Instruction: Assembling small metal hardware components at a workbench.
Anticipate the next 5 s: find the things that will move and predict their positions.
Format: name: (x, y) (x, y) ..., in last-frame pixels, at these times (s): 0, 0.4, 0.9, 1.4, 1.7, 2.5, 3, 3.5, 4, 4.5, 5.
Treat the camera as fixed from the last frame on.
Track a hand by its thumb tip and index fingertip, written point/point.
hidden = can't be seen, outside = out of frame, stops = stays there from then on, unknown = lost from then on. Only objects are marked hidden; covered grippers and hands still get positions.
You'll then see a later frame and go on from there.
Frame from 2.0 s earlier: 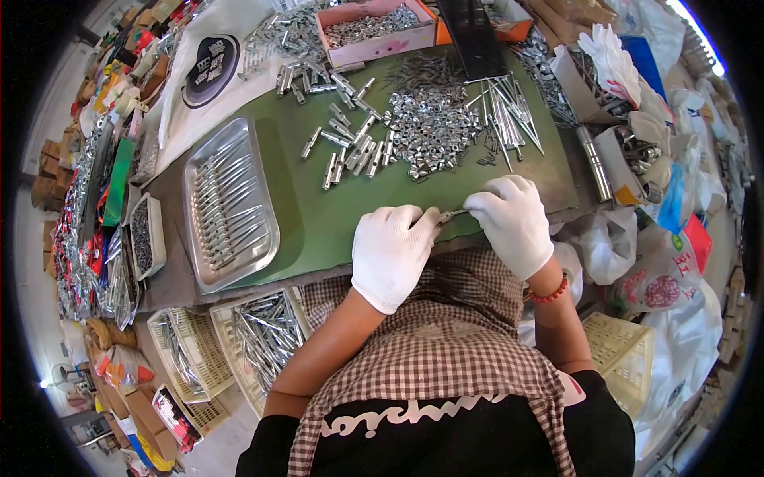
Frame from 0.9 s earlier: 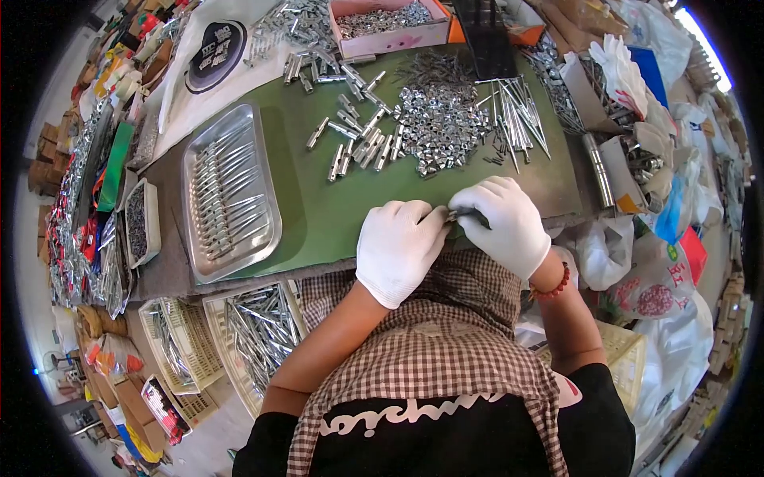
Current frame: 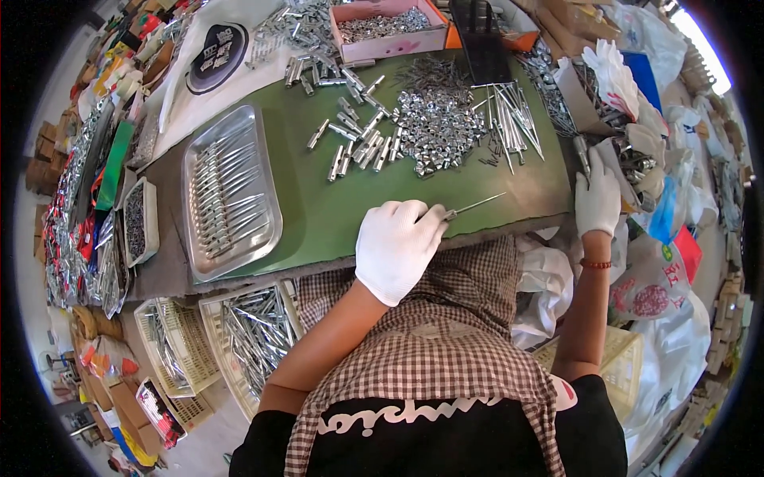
thick steel cylinder tool: (585, 165) (482, 225) (575, 165) hidden hidden (584, 168) stops
short silver metal sleeve: (448, 215) (446, 217) (447, 215) (352, 221) (292, 226) hidden hidden hidden hidden hidden hidden
thin pointed metal rod: (480, 203) (484, 199) (478, 202) (474, 210) (327, 206) hidden hidden hidden hidden hidden hidden
short silver metal sleeve: (318, 135) (318, 135) (318, 135) (318, 135) (318, 135) (318, 135) (377, 174) (437, 216) stops
thin pointed metal rod: hidden hidden hidden hidden hidden hidden (496, 165) (472, 207) stops
left hand: (438, 227)/(438, 215) (436, 227)/(437, 213) (438, 225)/(440, 210) (447, 222)/(440, 220) (297, 233)/(290, 228) (269, 166)/(266, 161) (351, 154)/(352, 149) (428, 223)/(427, 215) stops
right hand: (580, 176)/(591, 149) (476, 254)/(484, 204) (571, 168)/(584, 147) (526, 120)/(539, 117) (555, 142)/(558, 132) (521, 171)/(524, 162) (512, 178)/(515, 171) (492, 210)/(494, 204) (485, 208)/(485, 202) (484, 163)/(486, 157) (478, 191)/(465, 178)

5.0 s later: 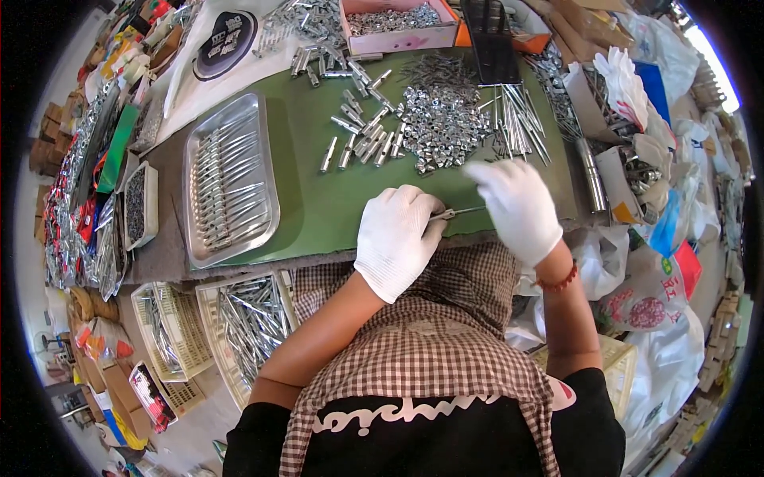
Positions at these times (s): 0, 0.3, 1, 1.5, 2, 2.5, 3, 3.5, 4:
thick steel cylinder tool: (591, 175) (591, 175) (591, 175) (528, 207) (542, 183) (590, 183) stops
short silver metal sleeve: (442, 216) (439, 215) (442, 215) (442, 216) (439, 213) (451, 215) (423, 231) hidden hidden
thin pointed metal rod: (473, 210) (469, 210) (460, 210) (482, 208) (477, 200) (484, 202) (468, 222) (251, 217) hidden
left hand: (436, 222)/(435, 213) (436, 221)/(435, 210) (434, 223)/(433, 212) (437, 222)/(432, 216) (436, 219)/(431, 212) (443, 220)/(446, 209) (421, 228)/(416, 223) (222, 237)/(221, 225) (246, 230)/(250, 217)
right hand: (484, 191)/(471, 177) (458, 218)/(458, 209) (478, 211)/(484, 199) (514, 226)/(524, 180) (535, 203)/(559, 165) (542, 141)/(547, 141) (562, 162)/(562, 152) (557, 154)/(557, 144) (556, 144)/(556, 138)

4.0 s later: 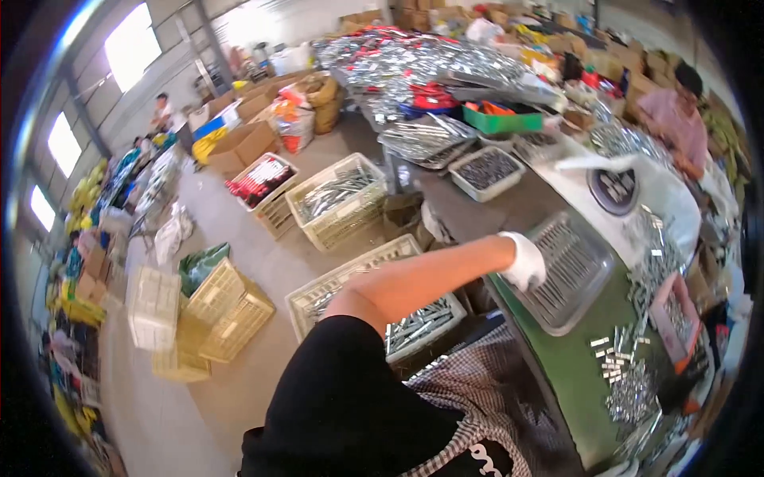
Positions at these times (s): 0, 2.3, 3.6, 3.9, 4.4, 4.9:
thick steel cylinder tool: outside outside outside outside outside (589, 447)
short silver metal sleeve: (599, 342) (586, 426) stops
left hand: (521, 292)/(527, 289) (574, 422)/(580, 420) stops
right hand: (632, 464)/(636, 462) (584, 454)/(591, 449) (584, 435)/(589, 433) (579, 437)/(587, 432) outside (557, 461)/(598, 450)

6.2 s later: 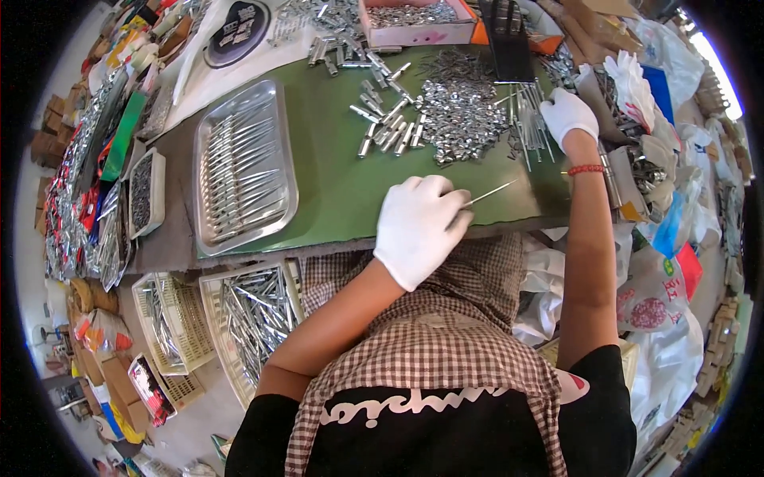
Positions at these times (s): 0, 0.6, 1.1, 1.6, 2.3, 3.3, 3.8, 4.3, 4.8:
thin pointed metal rod: (492, 192) (268, 200) hidden hidden hidden hidden hidden hidden hidden
short silver metal sleeve: (366, 142) (366, 142) (366, 142) (410, 168) (465, 205) (464, 207) hidden hidden hidden
thin pointed metal rod: hidden (523, 157) (520, 160) (510, 177) (494, 206) (491, 203) hidden hidden hidden
left hand: (462, 211)/(463, 200) (255, 213)/(256, 208) (238, 210)/(239, 205) (353, 145)/(353, 128) (456, 211)/(456, 205) (459, 211)/(457, 207) (463, 208)/(456, 203) (479, 186)/(467, 175) (476, 185)/(466, 174)
right hand: (544, 101)/(553, 104) (544, 177)/(540, 161) (539, 177)/(537, 164) (534, 203)/(530, 190) (515, 209)/(516, 204) (510, 165)/(513, 162) (479, 198)/(482, 193) (485, 179)/(493, 175) (476, 177)/(489, 175)

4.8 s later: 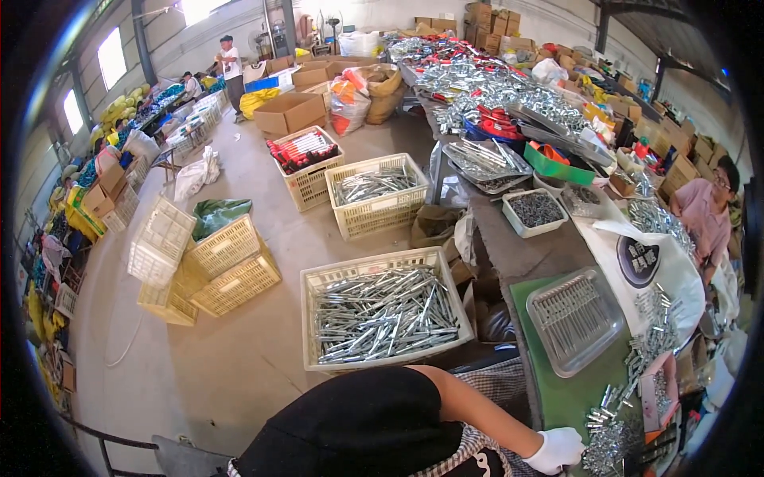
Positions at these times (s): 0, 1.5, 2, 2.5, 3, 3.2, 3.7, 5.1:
left hand: (558, 473)/(565, 465) (551, 466)/(554, 462) (549, 469)/(553, 465) (549, 468)/(555, 464) (549, 468)/(555, 468) (549, 473)/(556, 471) outside (586, 402)/(592, 398)

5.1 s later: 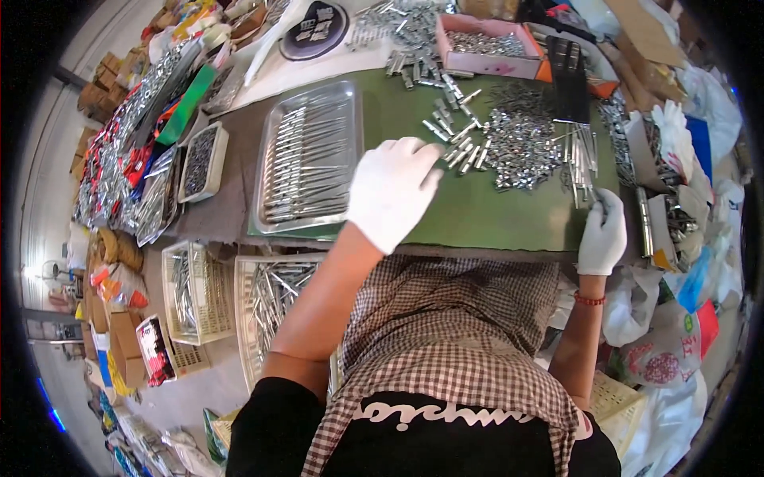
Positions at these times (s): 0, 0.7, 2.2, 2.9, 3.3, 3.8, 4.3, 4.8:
thick steel cylinder tool: (645, 222) (645, 222) (645, 222) (645, 222) (645, 222) (628, 214) (554, 244) (628, 219)
thin pointed metal rod: (592, 193) (539, 228) (536, 229) hidden hidden (540, 234) (551, 224) (548, 226)
left hand: (428, 167)/(428, 155) (501, 237)/(509, 226) (500, 238)/(505, 230) (497, 237)/(501, 229) (501, 234)/(503, 226) (497, 240)/(501, 235) (504, 233)/(506, 226) (501, 237)/(506, 231)
right hand: (599, 204)/(600, 190) (561, 239)/(558, 229) (553, 194)/(552, 189) (514, 233)/(518, 229) (528, 239)/(535, 217) (615, 228)/(633, 207) (530, 266)/(549, 224) (618, 230)/(636, 211)

